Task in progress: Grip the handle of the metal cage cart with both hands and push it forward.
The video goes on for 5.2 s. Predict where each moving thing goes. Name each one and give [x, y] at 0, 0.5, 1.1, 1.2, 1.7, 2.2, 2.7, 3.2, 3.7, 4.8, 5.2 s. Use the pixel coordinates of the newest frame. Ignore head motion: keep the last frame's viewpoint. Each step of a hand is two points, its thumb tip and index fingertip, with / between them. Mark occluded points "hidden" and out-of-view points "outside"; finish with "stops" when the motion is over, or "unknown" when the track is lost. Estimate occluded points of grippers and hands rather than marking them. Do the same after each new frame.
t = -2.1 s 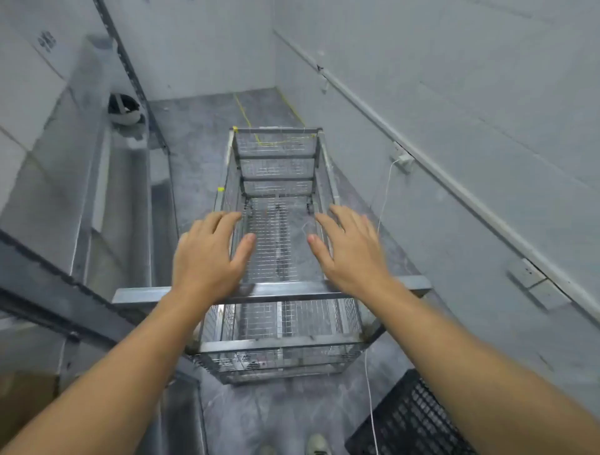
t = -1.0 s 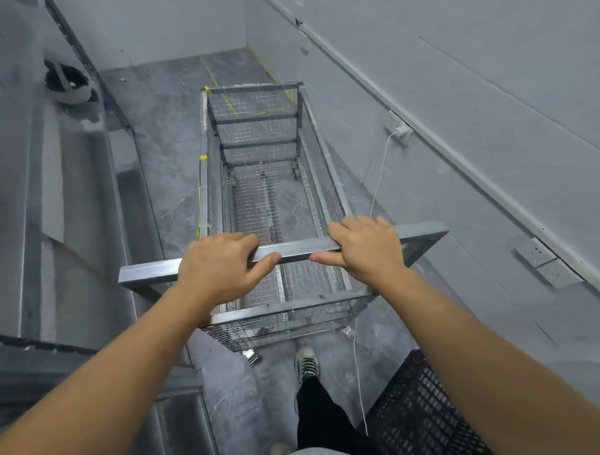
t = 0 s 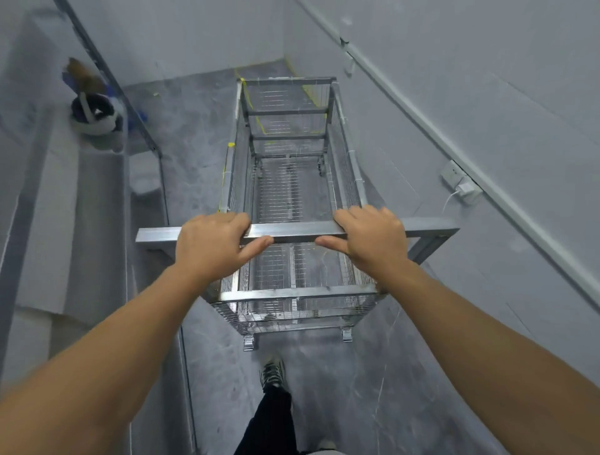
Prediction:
metal wire cage cart: [292, 202] [275, 109] [279, 42] [279, 34] [271, 5] outside outside outside outside outside outside
left hand: [270, 233]/[235, 238] [275, 134]/[250, 139] [269, 58]/[249, 64] [269, 50]/[250, 56] [267, 20]/[251, 25] [266, 7]/[251, 12] outside outside outside outside outside
right hand: [318, 236]/[346, 228] [311, 137]/[333, 138] [297, 64]/[313, 70] [296, 55]/[313, 62] [291, 27]/[306, 31] [288, 12]/[302, 16] outside/[302, 2] outside outside outside outside

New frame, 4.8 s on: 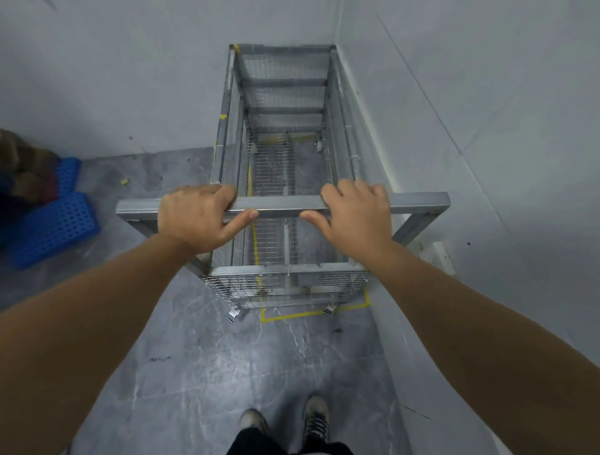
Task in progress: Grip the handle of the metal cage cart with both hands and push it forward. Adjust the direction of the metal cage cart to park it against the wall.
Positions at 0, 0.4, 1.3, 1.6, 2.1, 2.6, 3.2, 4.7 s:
metal wire cage cart: [286, 174] [280, 177] [253, 176] [258, 176] [269, 176] [266, 178] [234, 183] [211, 175]
left hand: [255, 208]/[222, 210] [233, 211]/[202, 209] [240, 210]/[206, 213] [243, 210]/[210, 212] [239, 208]/[209, 212] [240, 211]/[210, 210] [187, 212]/[175, 203] [168, 212]/[158, 204]
right hand: [305, 208]/[334, 200] [285, 213]/[315, 204] [291, 210]/[321, 203] [294, 209]/[325, 203] [292, 210]/[321, 205] [291, 211]/[322, 204] [256, 216]/[289, 207] [195, 210]/[228, 203]

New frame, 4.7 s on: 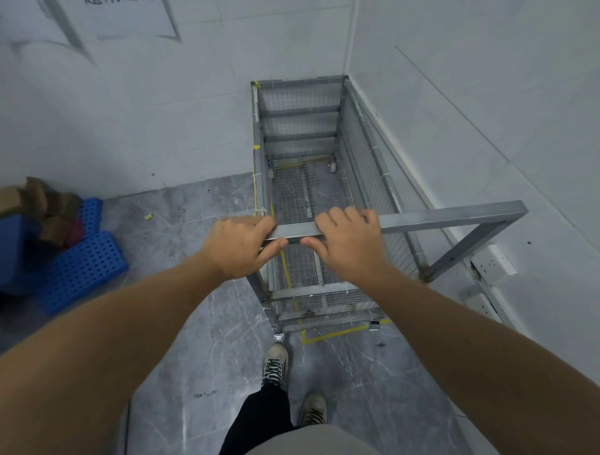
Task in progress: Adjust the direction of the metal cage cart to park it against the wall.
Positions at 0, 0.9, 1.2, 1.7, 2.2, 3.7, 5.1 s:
metal wire cage cart: [317, 200] [322, 201] [316, 202] [285, 196] [272, 189] [349, 193] [429, 182]
left hand: [284, 237]/[265, 231] [286, 238]/[267, 233] [283, 239]/[280, 226] [268, 240]/[285, 222] [272, 233]/[289, 223] [365, 216]/[368, 204] [421, 208]/[380, 209]
right hand: [305, 234]/[328, 225] [305, 233]/[329, 227] [309, 230]/[324, 224] [314, 228]/[334, 219] [353, 212]/[404, 213] [426, 189]/[469, 184] [467, 197]/[470, 193]

